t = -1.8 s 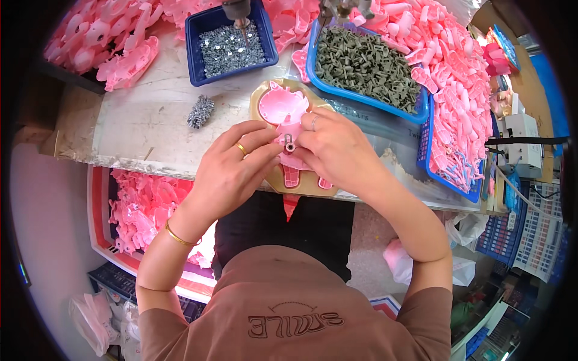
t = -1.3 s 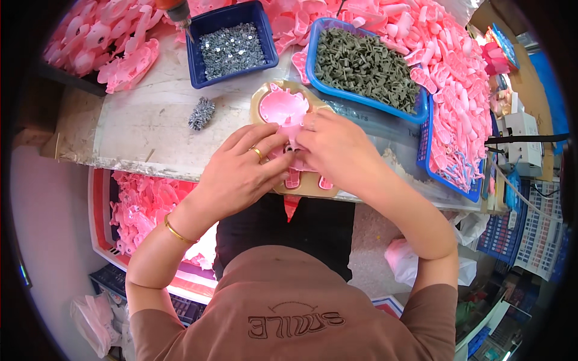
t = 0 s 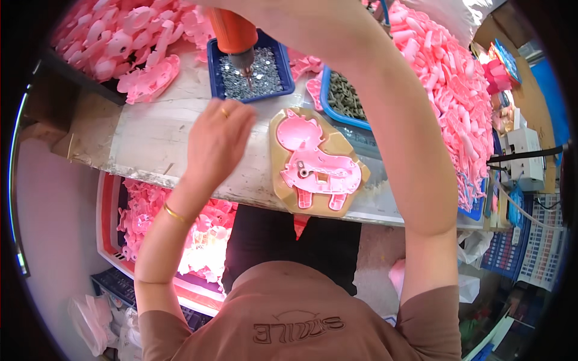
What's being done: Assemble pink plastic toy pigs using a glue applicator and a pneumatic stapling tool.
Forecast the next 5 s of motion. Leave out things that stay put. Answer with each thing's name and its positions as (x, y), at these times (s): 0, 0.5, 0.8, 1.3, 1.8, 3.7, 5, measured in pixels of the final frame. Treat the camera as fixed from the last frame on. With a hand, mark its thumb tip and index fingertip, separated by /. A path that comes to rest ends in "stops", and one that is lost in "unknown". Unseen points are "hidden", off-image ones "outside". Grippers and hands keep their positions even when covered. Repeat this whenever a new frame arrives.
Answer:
orange electric screwdriver: (231, 25) (298, 30) (307, 30) (361, 45) (383, 65) (175, 15) (175, 15)
metal pneumatic tool with blue hose: (353, 41) (353, 41) (353, 41) hidden hidden (354, 28) (386, 76)
pink toy body shell: (314, 162) (314, 162) (314, 162) (314, 162) (325, 167) (320, 160) (320, 166)
left hand: (251, 123)/(251, 113) (245, 92)/(242, 84) (246, 86)/(240, 87) (320, 152)/(313, 142) (332, 177)/(331, 154) (308, 204)/(319, 176) (310, 203)/(307, 182)
right hand: outside (244, 19)/outside (265, 16)/outside (297, 51)/(296, 29) (320, 91)/(313, 69) unknown

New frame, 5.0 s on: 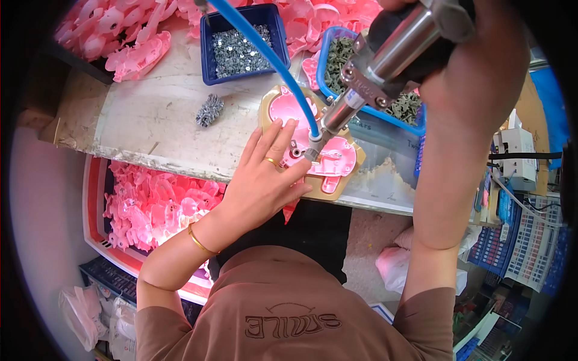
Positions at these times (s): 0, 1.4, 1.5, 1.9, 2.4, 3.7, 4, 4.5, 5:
metal pneumatic tool with blue hose: (388, 59) (393, 54) (394, 50) (408, 38) outside stops
pink toy body shell: (313, 147) (310, 146) (310, 146) (310, 146) (188, 200) hidden hidden hidden hidden
pink toy leg: hidden hidden hidden hidden (397, 58) (325, 165) (334, 167) (334, 180) (334, 180)
pink toy leg: hidden hidden hidden hidden hidden outside (375, 55) (299, 169) (300, 177)
left hand: (302, 186)/(300, 163) (215, 111)/(208, 109) (208, 111)/(201, 108) (271, 155)/(274, 140) (175, 249)/(177, 231) (304, 187)/(326, 172) (323, 198)/(335, 174) (212, 130)/(210, 110) (113, 88)/(114, 81)

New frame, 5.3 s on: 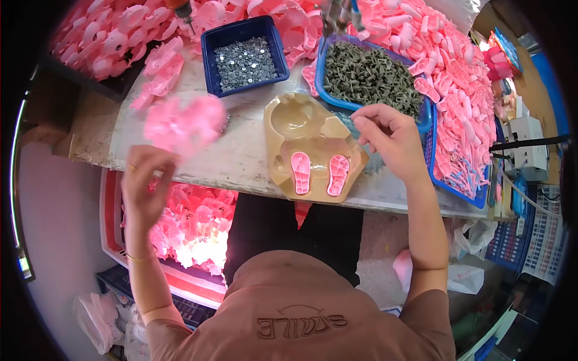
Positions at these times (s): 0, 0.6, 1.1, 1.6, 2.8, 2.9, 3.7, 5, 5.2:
pink toy body shell: (183, 125) (317, 144) (317, 147) (316, 148) (310, 147) stops
small grey plastic ring clip: hidden hidden hidden hidden (336, 139) (334, 138) (295, 159) (316, 158) (323, 155)
light blue elastic band: hidden hidden hidden hidden hidden hidden hidden (460, 147) (343, 164)
left hand: (170, 165)/(173, 156) (301, 186)/(309, 159) (306, 180)/(311, 137) (304, 178)/(310, 141) (330, 128)/(335, 130) (327, 128)/(332, 130) (288, 152)/(290, 148) (304, 146)/(309, 152) (316, 141)/(318, 151)
right hand: (356, 122)/(352, 120) (353, 175)/(355, 139) (346, 181)/(344, 146) (343, 179)/(340, 149) (375, 119)/(370, 109) (393, 111)/(388, 102) (391, 110)/(389, 104) (461, 142)/(461, 136) (359, 165)/(354, 155)

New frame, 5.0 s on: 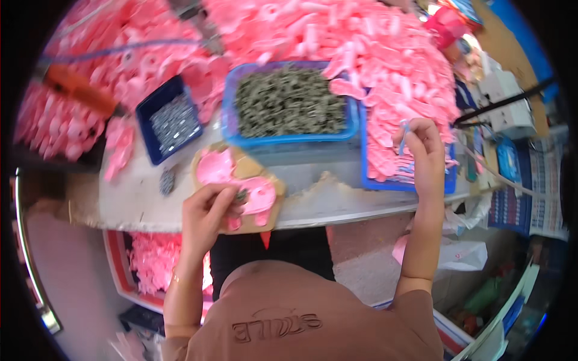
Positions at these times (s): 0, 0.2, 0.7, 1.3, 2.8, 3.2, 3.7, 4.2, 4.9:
orange electric screwdriver: (81, 90) (81, 90) (81, 90) (81, 90) (81, 90) (81, 90) (81, 90) (115, 114) (150, 97)
light blue elastic band: (403, 138) (253, 199) (227, 203) (234, 205) (231, 197) (239, 195) (237, 194) (211, 204) (211, 204)
left hand: (225, 190)/(235, 191) (234, 183)/(243, 188) (226, 191)/(233, 202) (231, 188)/(239, 202) (242, 215)/(236, 205) (241, 216)/(237, 203) (239, 216)/(235, 202) (174, 149)/(173, 146) (184, 136)/(178, 138)
right hand: (402, 132)/(401, 125) (274, 196)/(269, 187) (247, 201)/(245, 194) (253, 204)/(246, 194) (249, 195)/(243, 186) (264, 196)/(266, 192) (262, 193)/(267, 189) (80, 101)/(87, 73) (117, 123)/(128, 99)

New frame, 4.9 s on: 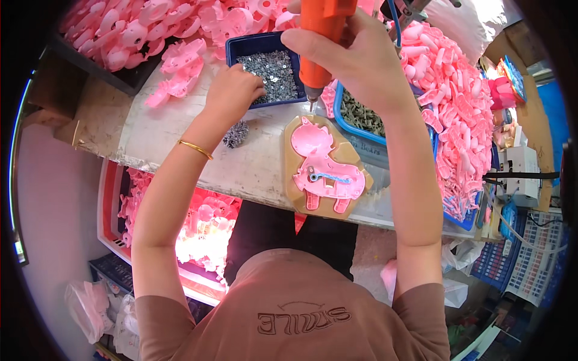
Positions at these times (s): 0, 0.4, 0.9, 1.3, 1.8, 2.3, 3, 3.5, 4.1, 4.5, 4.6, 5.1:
orange electric screwdriver: (322, 38) (343, 51) (396, 74) (413, 94) (419, 125) (417, 133) outside stops
metal pneumatic tool with blue hose: (411, 14) (411, 14) (411, 14) (411, 14) (411, 14) (411, 14) (411, 14) (393, 117) (370, 124) (423, 52) (384, 46) (384, 46)
pink toy body shell: (325, 170) (325, 170) (325, 170) (325, 169) (326, 169) (325, 168) (326, 167) (327, 168) (325, 167) (314, 180) (263, 213) hidden
pink toy leg: (341, 205) (341, 205) (341, 205) (341, 205) (341, 205) (341, 205) (341, 205) (341, 205) (341, 205) (337, 232) (290, 263) hidden
pink toy leg: (312, 200) (312, 200) (312, 200) (312, 200) hidden hidden hidden hidden hidden (291, 226) hidden hidden
pink toy leg: hidden hidden hidden hidden hidden hidden hidden hidden hidden (447, 129) (447, 129) (436, 119)
light blue elastic band: (331, 178) (331, 178) (331, 178) (331, 178) (331, 178) (331, 178) (331, 178) (331, 178) (331, 178) (338, 199) (294, 227) hidden
left hand: (261, 95)/(252, 93) (300, 124)/(296, 118) (323, 155)/(324, 146) (331, 175)/(334, 157) (333, 195)/(333, 182) (333, 194)/(332, 180) (320, 200)/(329, 178) (320, 201)/(329, 177) (318, 199)/(326, 179) (290, 221)/(294, 209) (235, 252)/(237, 234) (266, 226)/(280, 194)
right hand: (282, 35)/(296, 21) (301, 65)/(298, 49) (331, 89)/(331, 71) (347, 125)/(346, 97) (371, 144)/(368, 127) (365, 146)/(367, 136) unknown

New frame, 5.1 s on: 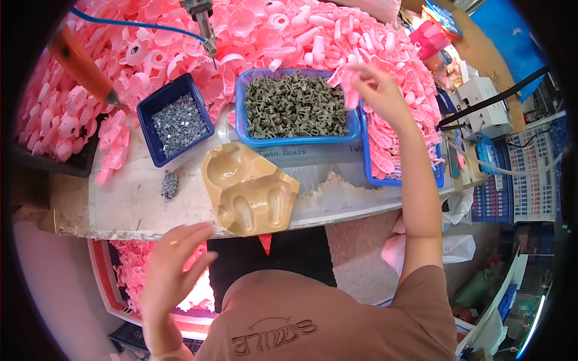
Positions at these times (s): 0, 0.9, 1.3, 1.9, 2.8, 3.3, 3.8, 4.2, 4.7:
pink toy body shell: (113, 144) (113, 144) (113, 144) (116, 147) (248, 188) stops
pink toy leg: (350, 90) (276, 201) (275, 216) stops
pink toy leg: hidden (344, 46) (252, 202) (243, 215) (248, 223) hidden hidden hidden hidden
small grey plastic ring clip: hidden hidden hidden hidden hidden hidden hidden (321, 87) (303, 148)
left hand: (211, 261)/(208, 231) (274, 230)/(284, 212) (251, 244)/(258, 235) (117, 177)/(115, 170) (226, 221)/(237, 210) (267, 213)/(259, 176) (264, 213)/(257, 176) (265, 213)/(254, 178) (274, 188)/(271, 163)
right hand: (345, 87)/(341, 73) (341, 50)/(342, 44) (255, 197)/(252, 182) (239, 203)/(236, 189) (278, 207)/(264, 171) (286, 210)/(271, 173) (320, 115)/(315, 104) (321, 90)/(318, 85) (308, 139)/(298, 132)

